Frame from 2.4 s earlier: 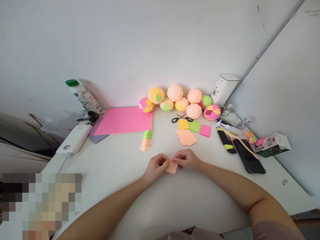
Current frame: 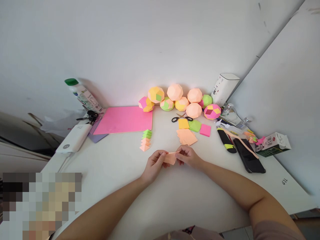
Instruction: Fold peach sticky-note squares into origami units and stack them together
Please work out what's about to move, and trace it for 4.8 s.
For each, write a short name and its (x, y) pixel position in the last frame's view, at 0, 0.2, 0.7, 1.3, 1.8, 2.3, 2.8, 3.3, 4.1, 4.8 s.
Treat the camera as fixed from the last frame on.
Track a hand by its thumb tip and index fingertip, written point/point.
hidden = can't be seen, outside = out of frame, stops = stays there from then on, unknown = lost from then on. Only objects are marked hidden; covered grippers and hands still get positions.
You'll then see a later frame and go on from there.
left hand: (165, 153)/(168, 155) (167, 154)/(168, 153) (170, 157)/(171, 154) (169, 157)/(167, 148) (170, 160)/(171, 154) (171, 160)/(171, 155) (171, 160)/(171, 156) (171, 160)/(171, 156) (169, 157)/(165, 146) (172, 161)/(169, 164)
right hand: (175, 154)/(178, 156) (175, 155)/(178, 157) (177, 151)/(176, 156) (174, 155)/(177, 161) (175, 156)/(174, 158) (175, 157)/(172, 154) (175, 159)/(172, 155) (175, 159)/(173, 156) (172, 163)/(175, 161) (174, 161)/(179, 159)

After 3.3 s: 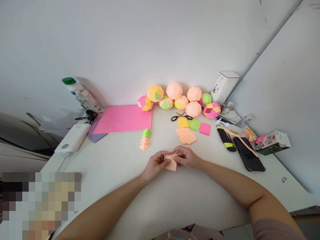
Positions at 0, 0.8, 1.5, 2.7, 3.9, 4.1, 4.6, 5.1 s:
peach sticky-note square: (171, 162) (167, 153) (170, 158) stops
left hand: (171, 159)/(171, 155) (169, 156)/(165, 145) (172, 160)/(169, 163) (169, 159)/(171, 157) (171, 160)/(176, 163) (171, 160)/(174, 165) (171, 162)/(170, 169) (170, 162)/(172, 168)
right hand: (174, 158)/(173, 155) (172, 162)/(174, 160) (174, 160)/(178, 158) (174, 158)/(177, 161) (175, 157)/(173, 155) (174, 157)/(173, 156) (175, 158)/(175, 159) (175, 158)/(176, 158)

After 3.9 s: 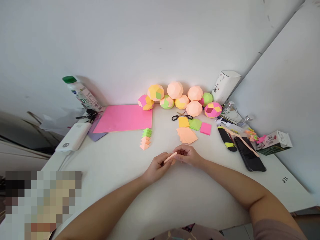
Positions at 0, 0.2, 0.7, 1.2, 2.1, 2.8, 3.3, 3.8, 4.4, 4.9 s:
left hand: (172, 160)/(176, 163) (172, 160)/(175, 165) (172, 161)/(170, 168) (171, 161)/(172, 167) (171, 162)/(168, 169) (173, 160)/(174, 161) (173, 157)/(174, 159) (172, 157)/(170, 162) (172, 157)/(167, 166) (171, 157)/(171, 161)

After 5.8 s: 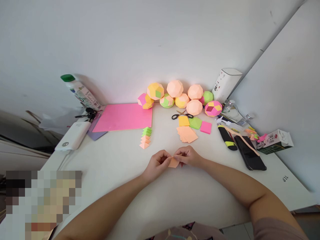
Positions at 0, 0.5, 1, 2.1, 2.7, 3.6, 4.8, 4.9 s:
left hand: (170, 157)/(168, 162) (170, 158)/(167, 162) (171, 159)/(169, 162) (171, 158)/(168, 161) (170, 156)/(167, 158) (172, 157)/(169, 159) (171, 158)/(174, 153) (171, 157)/(175, 154)
right hand: (174, 157)/(175, 160) (174, 157)/(175, 160) (175, 158)/(175, 161) (178, 156)/(181, 156) (176, 153)/(180, 154) (174, 157)/(176, 157) stops

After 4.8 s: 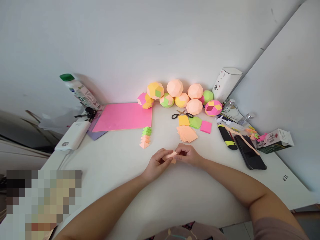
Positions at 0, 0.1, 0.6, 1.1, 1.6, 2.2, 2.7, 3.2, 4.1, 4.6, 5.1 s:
left hand: (171, 157)/(175, 152) (171, 157)/(175, 154) (172, 157)/(176, 155) (173, 158)/(175, 161) (173, 157)/(173, 164) (172, 155)/(172, 155) (173, 156)/(172, 152) (173, 156)/(173, 155) (173, 155)/(171, 158) stops

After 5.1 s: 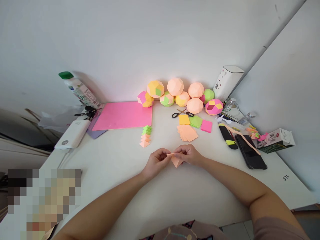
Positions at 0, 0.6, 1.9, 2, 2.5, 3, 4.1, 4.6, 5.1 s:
left hand: (172, 154)/(170, 157) (167, 154)/(165, 157) (171, 155)/(169, 158) (172, 157)/(170, 159) (170, 156)/(168, 158) (165, 149)/(164, 153) (168, 150)/(168, 150) (171, 155)/(170, 146) (171, 155)/(171, 150)
right hand: (175, 155)/(174, 156) (175, 155)/(175, 157) (175, 156)/(175, 154) (174, 158)/(175, 157) (177, 154)/(179, 153) (176, 153)/(180, 154) (175, 154)/(173, 151) (175, 155)/(173, 154) (174, 155)/(172, 153)

